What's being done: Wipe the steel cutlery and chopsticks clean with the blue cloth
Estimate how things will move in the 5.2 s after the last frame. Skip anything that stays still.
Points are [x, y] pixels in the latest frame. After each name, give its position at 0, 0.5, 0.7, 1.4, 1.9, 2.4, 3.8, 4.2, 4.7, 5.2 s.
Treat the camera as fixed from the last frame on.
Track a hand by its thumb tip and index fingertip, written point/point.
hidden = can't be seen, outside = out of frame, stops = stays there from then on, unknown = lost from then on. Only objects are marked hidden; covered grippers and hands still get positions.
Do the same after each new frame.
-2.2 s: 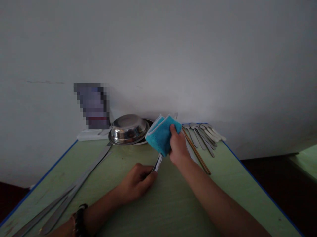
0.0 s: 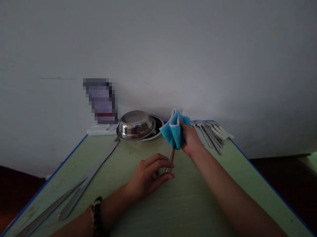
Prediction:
blue cloth with white trim: [174, 129] [183, 126] [171, 132] [179, 127] [171, 135] [162, 144] [178, 131] [195, 121] [177, 126] [169, 130]
steel table knife: [173, 151] [180, 149] [170, 153] [178, 150] [162, 155] [166, 127] [172, 152] [185, 144] [173, 148] [166, 151]
left hand: [172, 177]/[173, 168] [175, 185]/[172, 169] [170, 172]/[165, 166] [174, 183]/[168, 180] [163, 160]/[158, 173] [157, 156]/[155, 167] [168, 166]/[159, 177] [169, 178]/[158, 188] [168, 164]/[171, 169] [166, 158]/[167, 165]
right hand: [178, 118]/[176, 120] [186, 116]/[183, 117] [176, 121]/[173, 122] [186, 118]/[182, 117] unknown

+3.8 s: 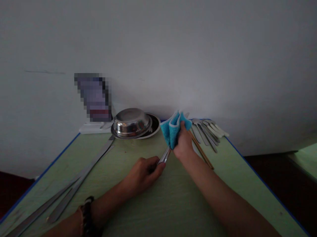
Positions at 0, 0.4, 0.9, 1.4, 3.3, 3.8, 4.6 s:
blue cloth with white trim: [174, 129] [192, 119] [174, 124] [165, 129] [163, 129] [174, 125] [165, 134]
steel table knife: [169, 151] [182, 143] [170, 146] [163, 149] [161, 150] [169, 147] [161, 156]
left hand: [164, 165]/[155, 175] [165, 176]/[154, 187] [164, 162]/[168, 167] [162, 157]/[164, 163] [165, 162]/[159, 168] [164, 162]/[164, 177] [164, 164]/[158, 178]
right hand: [181, 122]/[175, 122] [198, 113]/[192, 113] [183, 116]/[177, 121] [173, 119]/[169, 125] [172, 120]/[168, 121] [188, 114]/[180, 116] [172, 122]/[165, 126]

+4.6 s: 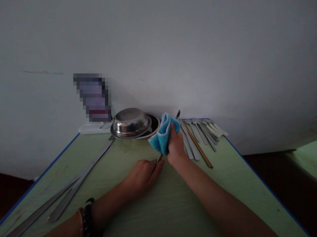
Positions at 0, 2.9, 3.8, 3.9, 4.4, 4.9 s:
blue cloth with white trim: [164, 134] [195, 121] [166, 131] [166, 129] [161, 130] [164, 130]
steel table knife: [161, 155] [180, 141] [162, 153] [163, 152] [161, 152] [160, 153]
left hand: [164, 163]/[158, 177] [167, 171]/[159, 176] [161, 162]/[157, 176] [160, 160]/[159, 179] [158, 157]/[157, 180] [157, 156]/[156, 180]
right hand: [172, 122]/[164, 125] [199, 107]/[197, 116] [171, 116]/[166, 123] [178, 113]/[168, 118] [174, 116]/[164, 123] unknown

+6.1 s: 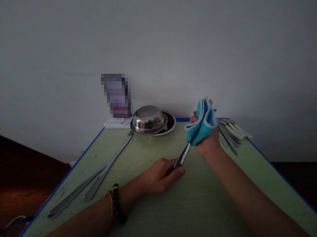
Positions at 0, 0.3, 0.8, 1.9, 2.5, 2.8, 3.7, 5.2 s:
blue cloth with white trim: [202, 123] [200, 123] [197, 124] hidden hidden [205, 156] [221, 160] [206, 160]
steel table knife: [189, 145] [188, 146] [187, 146] [195, 139] [188, 131] [181, 124] [175, 141] [174, 140]
left hand: [183, 168]/[177, 179] [183, 167]/[179, 178] [183, 165]/[178, 176] [181, 161]/[182, 155] [183, 170]/[176, 175] [160, 111]/[158, 106] [158, 138]/[150, 148] [178, 144]/[170, 156]

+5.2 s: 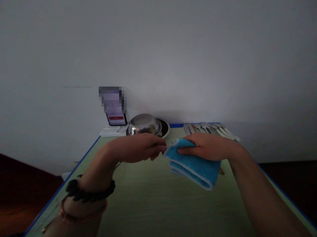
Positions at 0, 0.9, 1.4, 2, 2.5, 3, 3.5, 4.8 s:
blue cloth with white trim: [193, 163] [188, 159] [195, 154] [203, 158] [196, 163] [191, 168] [205, 161] [203, 161]
steel table knife: [165, 147] [162, 143] [162, 143] [168, 144] [174, 144] [174, 146] [167, 141] [165, 147]
left hand: [168, 150]/[161, 161] [164, 146]/[156, 153] [162, 142]/[153, 155] [152, 150]/[154, 155] [173, 148]/[169, 149] [171, 148]/[169, 154] [150, 141]/[149, 143] [158, 150]/[155, 158]
right hand: [178, 153]/[185, 157] [177, 151]/[183, 155] [184, 148]/[183, 145] [190, 151]/[191, 150] [181, 155]/[182, 155] [175, 158]/[179, 160] [189, 149]/[194, 151] [186, 150]/[194, 154]

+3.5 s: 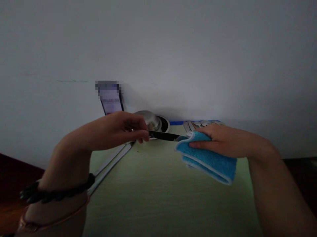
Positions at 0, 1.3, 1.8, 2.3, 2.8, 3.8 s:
blue cloth with white trim: [207, 157] [204, 157] [197, 155] [213, 157] [207, 153] [206, 150]
steel table knife: [168, 137] [166, 143] [167, 140] [170, 141] [168, 143] [172, 137]
left hand: [150, 136]/[149, 139] [158, 146]/[156, 154] [166, 143]/[161, 152] [164, 140]/[154, 151] [159, 143]/[167, 149] [152, 137]/[160, 132]
right hand: [191, 144]/[196, 148] [187, 146]/[195, 150] [181, 143]/[188, 148] [198, 145]/[195, 146] [192, 143]/[193, 145] [192, 141]/[194, 145]

